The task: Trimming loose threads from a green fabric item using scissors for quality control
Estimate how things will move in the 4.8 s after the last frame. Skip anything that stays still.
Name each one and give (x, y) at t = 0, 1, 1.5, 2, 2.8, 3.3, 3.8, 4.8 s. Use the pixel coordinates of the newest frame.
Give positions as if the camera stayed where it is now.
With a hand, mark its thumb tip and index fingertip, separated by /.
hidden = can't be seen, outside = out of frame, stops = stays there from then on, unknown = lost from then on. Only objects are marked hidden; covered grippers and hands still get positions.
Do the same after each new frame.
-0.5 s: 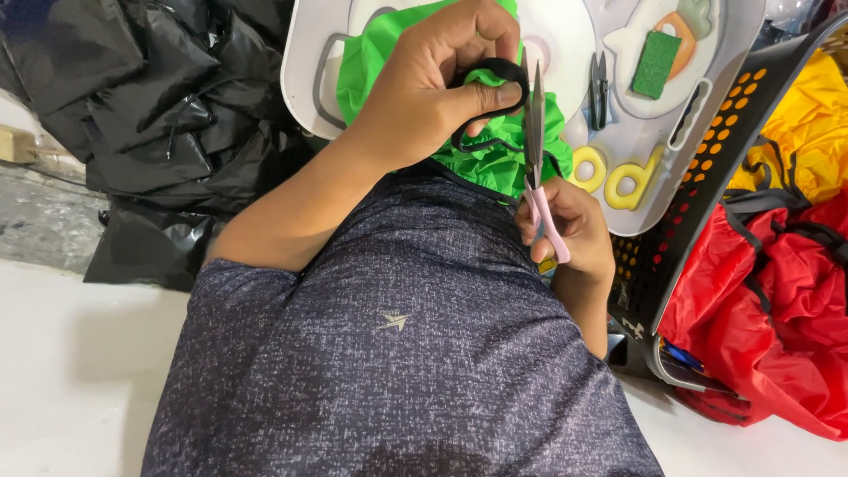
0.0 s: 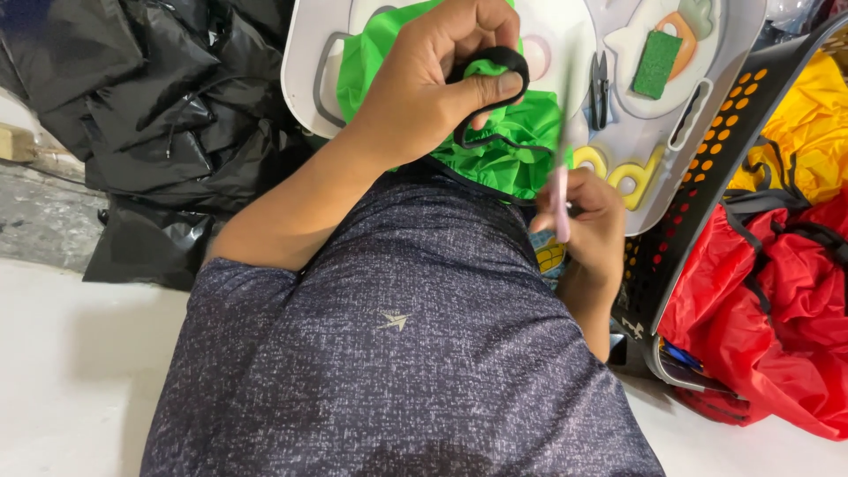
green fabric item with black trim: (477, 119) (509, 116) (523, 116) (545, 111) (515, 92) (506, 95) (488, 65) (542, 96)
pink-handled scissors: (563, 156) (663, 149) (662, 144) (658, 148) (668, 157) stops
left hand: (524, 78)/(512, 57) (538, 33)/(553, 15) (544, 38)/(550, 23) (540, 56)/(541, 69) (505, 59)/(517, 56) (492, 80)/(503, 51) (523, 163)/(530, 118) (538, 21)/(535, 52)
right hand: (533, 223)/(548, 197) (637, 198)/(650, 216) (637, 190)/(645, 203) (625, 193)/(647, 208) (597, 111)/(602, 108) (612, 95)/(622, 99) (584, 81)/(581, 72) (598, 100)/(611, 124)

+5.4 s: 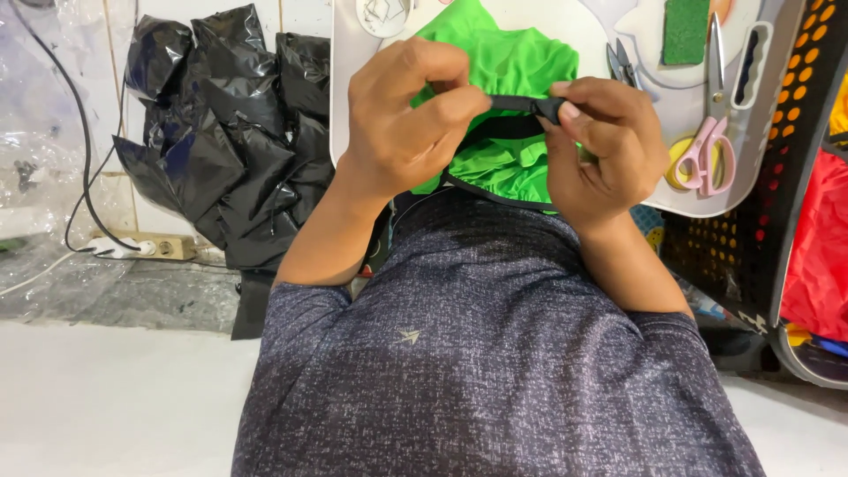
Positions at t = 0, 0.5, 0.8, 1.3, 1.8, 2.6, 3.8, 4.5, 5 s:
green fabric item with black trim: (497, 113) (502, 91) (494, 105) (517, 100) (507, 124) (521, 130) (492, 124) (494, 121) (486, 117)
pink-handled scissors: (716, 117) (716, 117) (716, 117) (716, 117) (713, 110) (764, 86) (569, 178) (569, 175) (574, 173)
left hand: (468, 75)/(485, 98) (518, 117)/(515, 104) (523, 132)/(520, 119) (503, 102)/(495, 90) (483, 83)/(480, 74) (507, 81)/(502, 73) (492, 60)/(496, 71) (494, 69)/(502, 79) (472, 65)/(509, 90)
right hand: (553, 109)/(571, 124) (536, 120)/(562, 136) (536, 123)/(561, 133) (535, 117)/(536, 88) (703, 160)/(727, 159) (712, 156)/(721, 143) (554, 248)/(587, 218) (553, 248)/(589, 214) (557, 239)/(606, 210)

